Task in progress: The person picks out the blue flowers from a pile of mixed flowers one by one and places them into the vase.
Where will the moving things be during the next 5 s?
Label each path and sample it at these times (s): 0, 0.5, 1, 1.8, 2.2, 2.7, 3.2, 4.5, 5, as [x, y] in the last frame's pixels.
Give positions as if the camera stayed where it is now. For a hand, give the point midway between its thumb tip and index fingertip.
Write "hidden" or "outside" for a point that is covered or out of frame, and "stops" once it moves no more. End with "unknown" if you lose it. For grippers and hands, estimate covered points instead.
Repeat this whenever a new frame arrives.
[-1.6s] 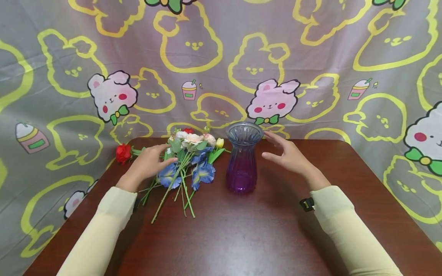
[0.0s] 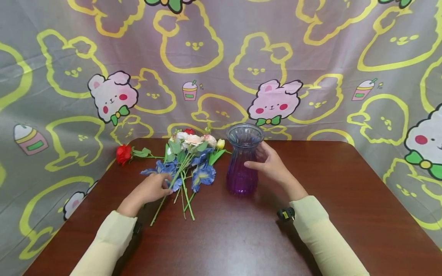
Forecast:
pale pink rose stem: [186, 156] [186, 155] [187, 155] [166, 143] [140, 143] [132, 154] [132, 157] stops
left hand: [171, 187] [169, 188] [166, 187] [150, 180] [130, 180] [120, 187] [118, 190] [143, 180] [180, 190]

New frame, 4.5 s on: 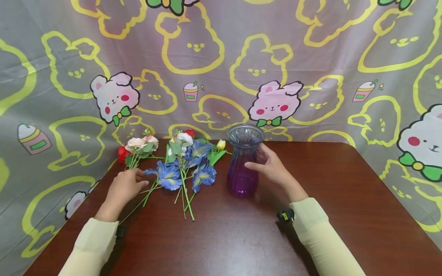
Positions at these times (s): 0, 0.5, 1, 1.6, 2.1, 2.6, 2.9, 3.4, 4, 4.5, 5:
white rose stem: [180, 156] [180, 156] [180, 156] [180, 156] [179, 153] [178, 146] [188, 141] [216, 148] [225, 162] stops
left hand: [144, 180] [180, 190] [187, 198] [184, 197] [178, 192] [179, 191] [184, 190] [202, 197] [211, 202] stops

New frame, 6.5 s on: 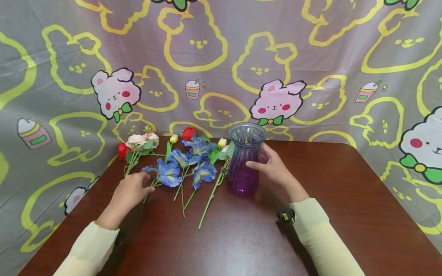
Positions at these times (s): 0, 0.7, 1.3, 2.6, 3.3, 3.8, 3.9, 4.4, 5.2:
blue iris flower: [168, 172] [168, 172] [166, 171] [182, 137] [207, 116] [224, 106] [227, 104] [247, 99] [262, 104]

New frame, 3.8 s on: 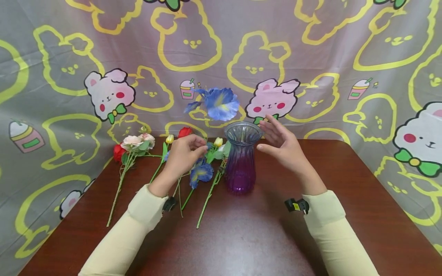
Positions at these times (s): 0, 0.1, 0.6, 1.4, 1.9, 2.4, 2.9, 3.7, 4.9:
blue iris flower: [219, 105] [223, 103] [243, 98] [258, 102] [257, 101] [263, 99] [275, 94] [284, 84] [292, 72]
left hand: [207, 147] [210, 145] [229, 144] [240, 148] [240, 149] [229, 152] [230, 149] [237, 152] [236, 152]
right hand: [262, 130] [262, 128] [246, 125] [242, 123] [242, 121] [247, 119] [259, 115] [271, 100] [269, 86]

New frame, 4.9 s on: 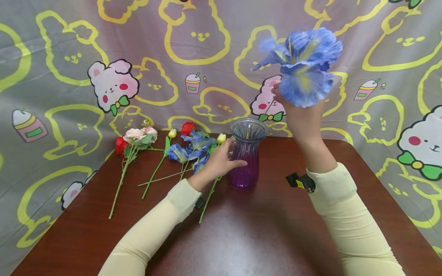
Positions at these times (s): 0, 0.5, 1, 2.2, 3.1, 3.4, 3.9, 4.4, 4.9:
blue iris flower: [304, 69] [271, 90] [251, 101] [231, 122] [236, 123] [239, 128] [241, 131] stops
right hand: [281, 82] [257, 104] [247, 115] [237, 129] [243, 128] [250, 128] [256, 127] [260, 127] [263, 129]

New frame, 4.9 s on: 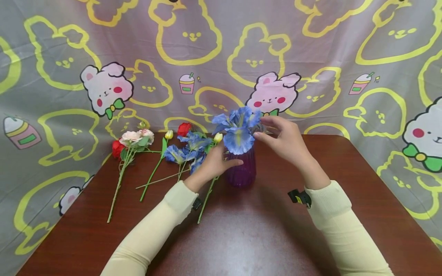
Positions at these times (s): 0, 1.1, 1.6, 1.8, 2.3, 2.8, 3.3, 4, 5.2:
left hand: [238, 148] [238, 148] [238, 148] [238, 148] [238, 148] [237, 148] [218, 145] [183, 158] [164, 181]
right hand: [257, 127] [250, 138] [246, 138] stops

